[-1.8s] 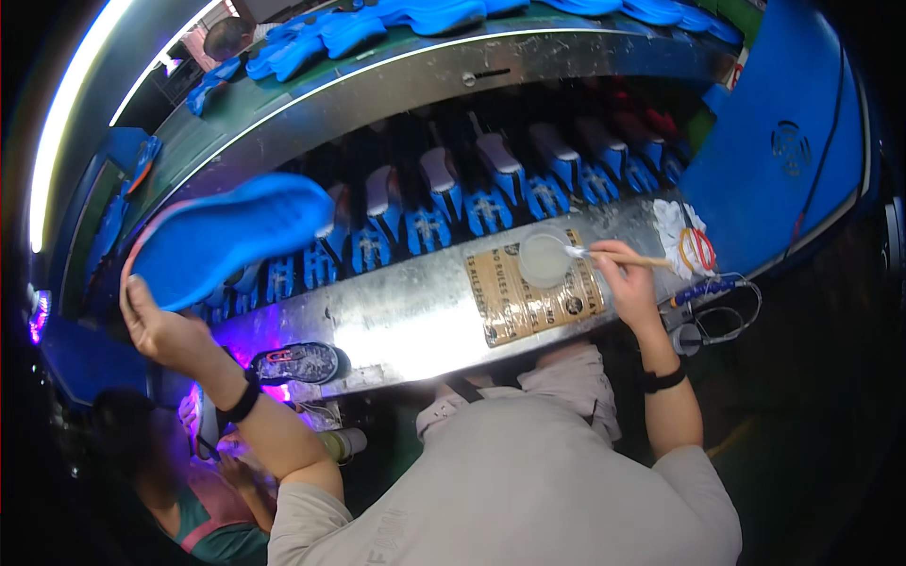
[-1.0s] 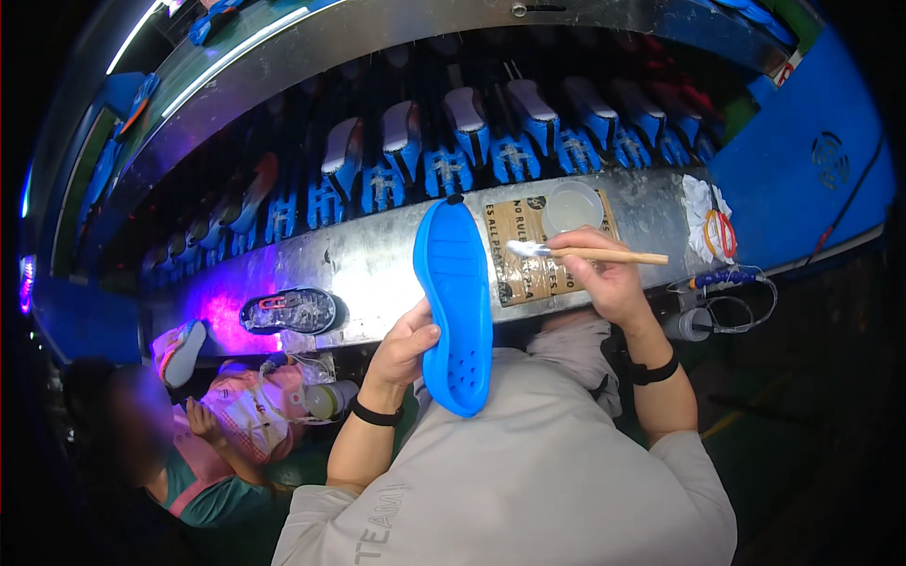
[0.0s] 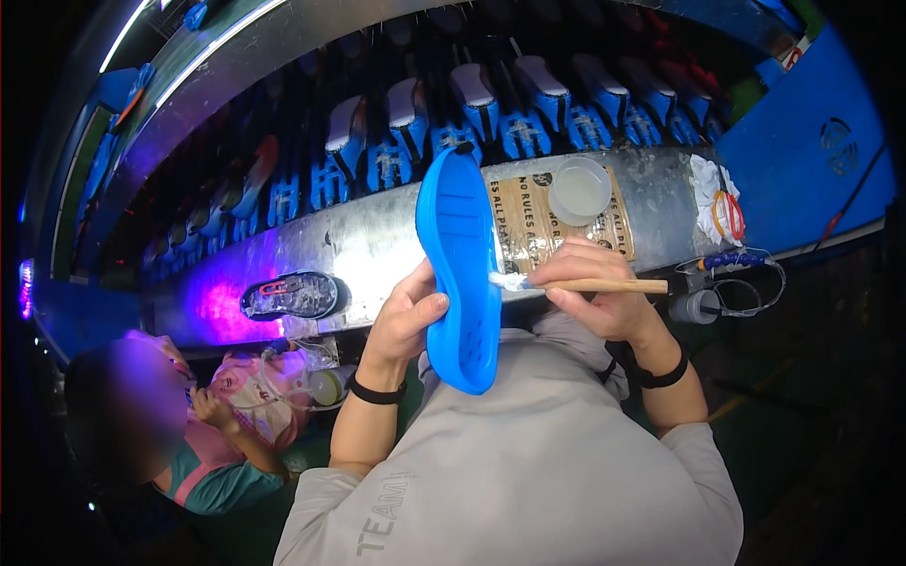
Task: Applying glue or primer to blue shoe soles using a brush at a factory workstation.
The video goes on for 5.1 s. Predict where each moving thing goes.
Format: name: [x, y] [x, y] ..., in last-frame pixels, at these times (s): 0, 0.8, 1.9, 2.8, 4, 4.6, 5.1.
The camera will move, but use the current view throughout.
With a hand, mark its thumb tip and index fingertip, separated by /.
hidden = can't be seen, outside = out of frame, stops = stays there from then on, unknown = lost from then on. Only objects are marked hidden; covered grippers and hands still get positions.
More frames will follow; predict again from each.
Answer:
wooden-handled glue brush: [580, 284] [734, 46] [679, 150] [664, 210] [663, 218] [656, 226] [650, 215]
blue shoe sole: [460, 269] [427, 269] [329, 271] [325, 270] outside hidden hidden
blue shoe sole: hidden hidden hidden [121, 91] [121, 91] [142, 82] [162, 76]
left hand: [447, 298]/[464, 251] [407, 279]/[442, 257] [296, 284]/[352, 233] [293, 292]/[358, 243] [193, 37]/[175, 44] [128, 110]/[127, 109] [138, 87]/[139, 112]
right hand: [552, 293]/[541, 282] [726, 42]/[700, 4] [671, 143]/[664, 120] [655, 205]/[652, 191] [655, 213]/[653, 200] [641, 215]/[640, 205] [637, 209]/[637, 197]

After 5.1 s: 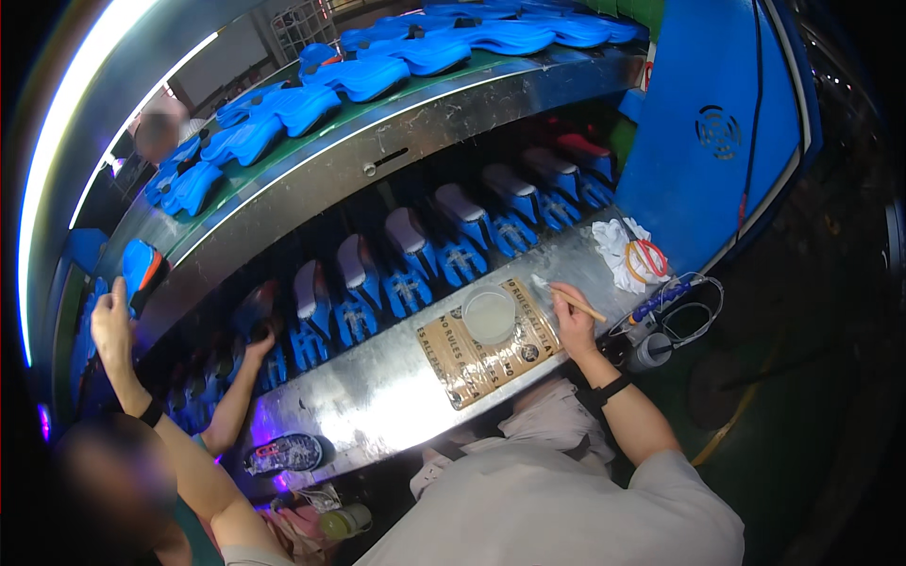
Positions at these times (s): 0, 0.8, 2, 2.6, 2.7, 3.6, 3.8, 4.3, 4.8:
wooden-handled glue brush: [569, 299] [521, 293] [465, 382] [473, 406] [474, 404] [488, 379] [524, 337] [561, 305] [563, 304]
blue shoe sole: [139, 272] [382, 412] [374, 402] [358, 396] [357, 396] [338, 402] [331, 404] [317, 400] [214, 391]
left hand: [121, 279]/[126, 300] [355, 438]/[398, 410] [393, 460]/[399, 405] [388, 459]/[376, 394] [388, 459]/[377, 396] [315, 461]/[369, 401] [300, 451]/[356, 404] [293, 451]/[338, 410] [203, 448]/[261, 378]
right hand: [555, 299]/[552, 288] [506, 305]/[506, 305] [448, 394]/[440, 388] [456, 424]/[447, 421] [457, 424]/[446, 422] [480, 385]/[460, 375] [515, 341]/[499, 325] [549, 302]/[546, 290] [552, 304]/[548, 294]

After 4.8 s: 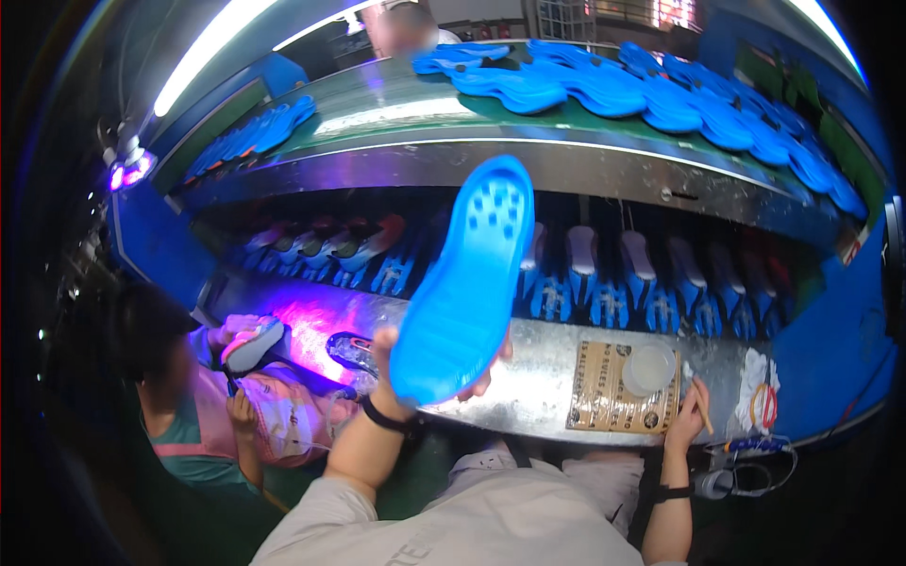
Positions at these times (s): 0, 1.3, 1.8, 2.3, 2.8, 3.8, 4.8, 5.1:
wooden-handled glue brush: [698, 398] [688, 398] [713, 390] [688, 365] [680, 379] [609, 409] [662, 398] [716, 385]
blue shoe sole: hidden [292, 127] [323, 142] [493, 416] [521, 410] [523, 390] [478, 363] [510, 378]
left hand: [379, 321]/[493, 297] [259, 147]/[256, 153] [248, 163]/[245, 170] [476, 358]/[491, 347] [499, 422]/[522, 402] [504, 409]/[525, 376] [452, 364]/[506, 359] [488, 375]/[533, 377]
right hand: [692, 392]/[693, 382] [683, 391]/[684, 382] [705, 382]/[704, 370] [672, 365]/[671, 363] [663, 373]/[663, 363] [589, 413]/[583, 403] [658, 403]/[649, 383] [713, 377]/[715, 362]

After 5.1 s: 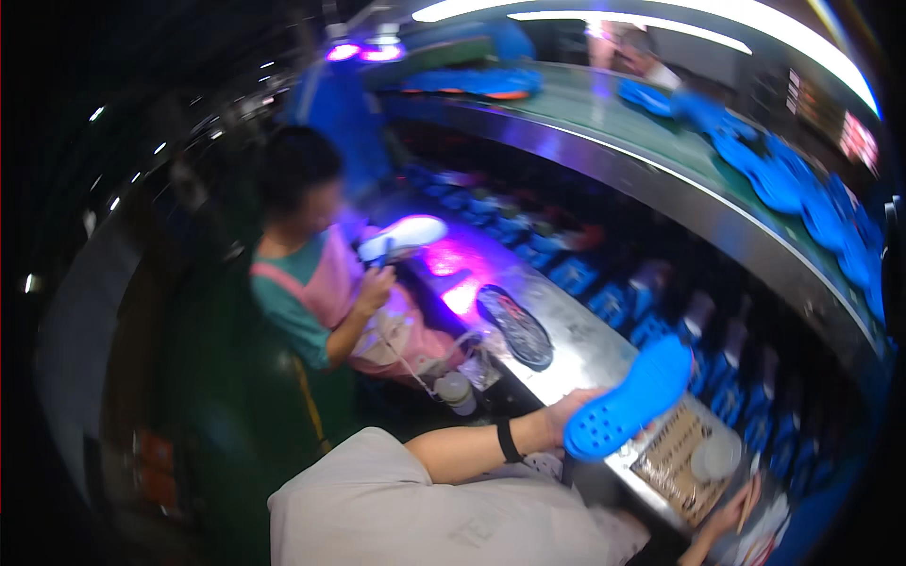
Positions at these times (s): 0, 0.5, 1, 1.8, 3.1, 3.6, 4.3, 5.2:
wooden-handled glue brush: [747, 495] [743, 491] [738, 486] hidden [735, 492] [736, 490] [741, 461] [737, 471]
blue shoe sole: [631, 398] [617, 431] [632, 412] [634, 324] hidden hidden hidden hidden
blue shoe sole: hidden hidden hidden hidden [476, 76] [543, 86] [605, 371] [624, 400]
left hand: [618, 387]/[647, 406] [609, 422]/[634, 431] [589, 404]/[640, 425] [581, 318]/[655, 335] [475, 100]/[465, 98] [545, 78]/[532, 74] [591, 359]/[605, 365] [597, 448]/[628, 416]

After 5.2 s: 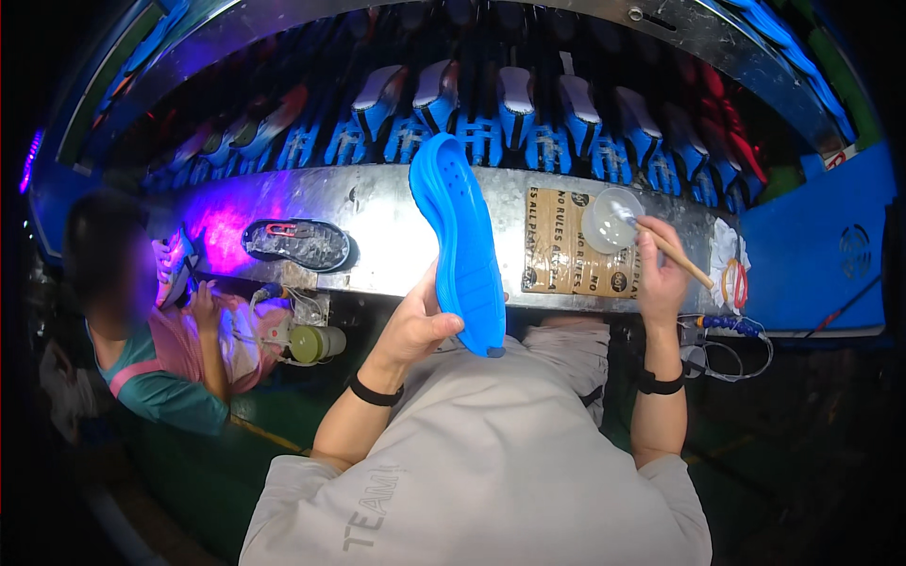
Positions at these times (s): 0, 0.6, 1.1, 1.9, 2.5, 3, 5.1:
wooden-handled glue brush: [662, 245] [591, 258] [582, 286] [575, 306] [624, 289] [678, 268] [674, 266]
blue shoe sole: [460, 243] [479, 254] [469, 246] [447, 224] [419, 216] [417, 212] hidden
left hand: [463, 323]/[483, 253] [475, 353]/[493, 263] [461, 343]/[488, 265] [450, 323]/[466, 238] [357, 237]/[444, 225] [358, 237]/[440, 225] [151, 41]/[144, 58]
right hand: [647, 237]/[645, 223] [565, 256]/[561, 237] [556, 287]/[550, 272] [545, 311]/[538, 297] [610, 295]/[604, 268] [669, 259]/[674, 240] [666, 255]/[667, 244]

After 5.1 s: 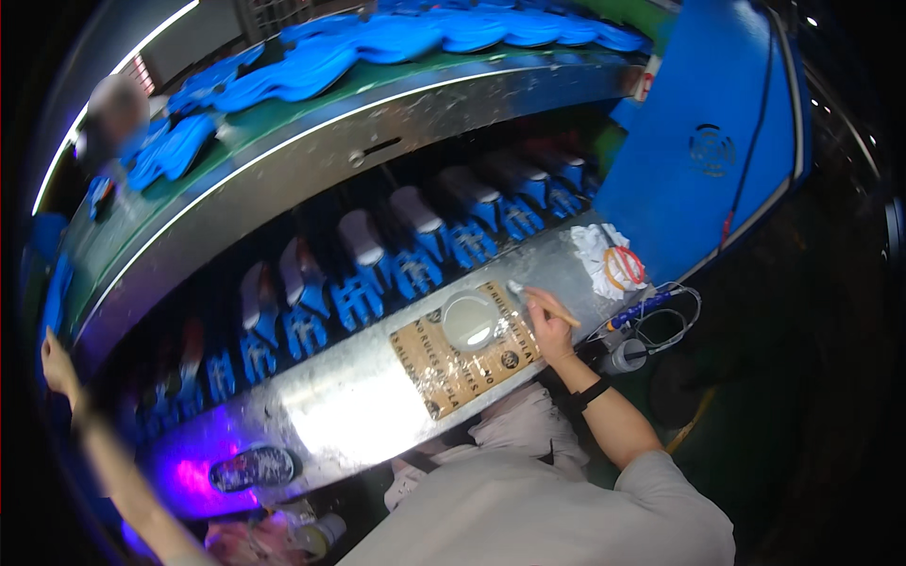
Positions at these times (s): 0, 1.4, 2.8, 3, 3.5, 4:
wooden-handled glue brush: [545, 304] [482, 375] [470, 430] [472, 442] [492, 412] [544, 317]
blue shoe sole: [58, 294] [392, 449] [370, 449] [357, 445] [313, 455] [335, 445]
left hand: [52, 329]/[54, 345] [393, 481]/[383, 426] [374, 487]/[365, 426] [362, 483]/[352, 423] [301, 475]/[324, 440] [315, 460]/[357, 436]
right hand: [532, 303]/[528, 292] [463, 376]/[453, 368] [451, 445]/[438, 439] [453, 460]/[440, 455] [497, 426]/[470, 409] [533, 316]/[525, 301]

